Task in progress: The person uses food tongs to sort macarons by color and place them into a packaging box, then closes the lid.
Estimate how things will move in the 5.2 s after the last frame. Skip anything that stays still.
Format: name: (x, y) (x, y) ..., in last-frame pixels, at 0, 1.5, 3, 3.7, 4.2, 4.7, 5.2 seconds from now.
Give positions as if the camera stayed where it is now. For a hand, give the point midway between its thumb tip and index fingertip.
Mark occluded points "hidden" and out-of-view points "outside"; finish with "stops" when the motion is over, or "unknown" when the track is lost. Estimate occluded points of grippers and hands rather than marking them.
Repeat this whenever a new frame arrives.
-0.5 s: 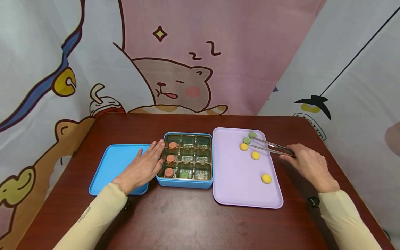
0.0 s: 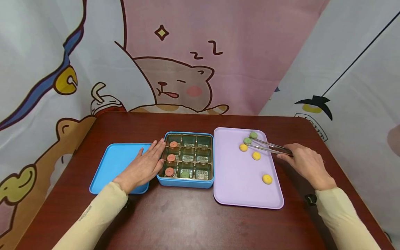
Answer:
metal food tongs: (271, 147) (267, 147) (232, 151) (221, 153) (218, 153) stops
green macaron: (248, 141) (242, 140) (205, 147) (192, 151) (190, 153) (188, 153) (187, 155)
right hand: (287, 154) (283, 155) (247, 157) (235, 157) (231, 157) (228, 157) (228, 157)

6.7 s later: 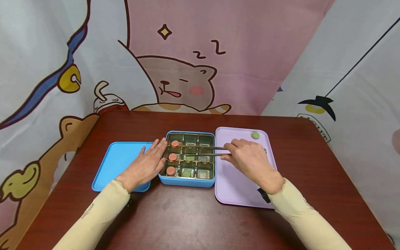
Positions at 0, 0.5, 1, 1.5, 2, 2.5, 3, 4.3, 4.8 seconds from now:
metal food tongs: (216, 151) (240, 149) (259, 144) (272, 143) (275, 143) (277, 145) stops
right hand: (229, 155) (254, 155) (276, 153) (288, 151) (291, 152) stops

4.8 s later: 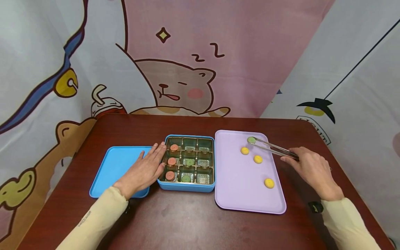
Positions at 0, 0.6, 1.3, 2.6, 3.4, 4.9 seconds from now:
metal food tongs: (275, 149) (268, 149) (260, 150) (239, 148) (225, 145) (215, 145)
green macaron: (251, 140) (243, 140) (235, 142) (213, 142) (199, 141) (190, 143)
right hand: (291, 157) (285, 157) (276, 157) (257, 155) (240, 150) (228, 149)

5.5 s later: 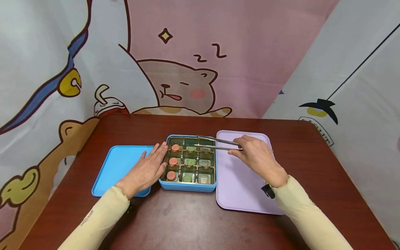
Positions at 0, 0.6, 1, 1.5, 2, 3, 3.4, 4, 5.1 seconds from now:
metal food tongs: (222, 144) (247, 146) (258, 149) (268, 154) (273, 154) (272, 152) (271, 153) (269, 152) (259, 157)
yellow macaron: (247, 150) (247, 150) (247, 150) (247, 150) (247, 150) (247, 150) (248, 148) (245, 146) (233, 151)
right hand: (236, 150) (263, 155) (276, 159) (285, 162) (292, 160) (288, 158) (287, 160) (286, 159) (277, 165)

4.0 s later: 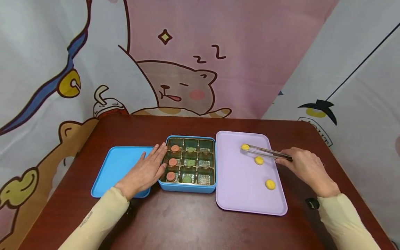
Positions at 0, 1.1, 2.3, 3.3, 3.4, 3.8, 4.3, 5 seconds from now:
metal food tongs: (269, 153) (259, 158) (244, 170) (236, 176) stops
yellow macaron: (245, 147) (232, 151) (215, 166) (207, 174) (207, 174) (207, 174) (205, 175) (203, 176)
right hand: (285, 160) (277, 166) (260, 176) (251, 179) (251, 179) stops

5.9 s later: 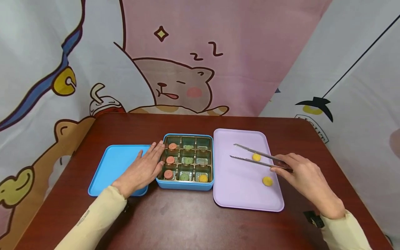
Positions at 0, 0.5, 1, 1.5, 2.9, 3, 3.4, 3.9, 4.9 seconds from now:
metal food tongs: (261, 158) (275, 161) (281, 164) (283, 165) (279, 163) (278, 163) (273, 162) (268, 161) (245, 160)
yellow macaron: (256, 157) (256, 157) (256, 157) (256, 157) (252, 156) (250, 155) (245, 154) (240, 154) (216, 156)
right hand: (278, 166) (292, 169) (298, 171) (300, 173) (296, 171) (295, 171) (289, 170) (284, 168) (261, 165)

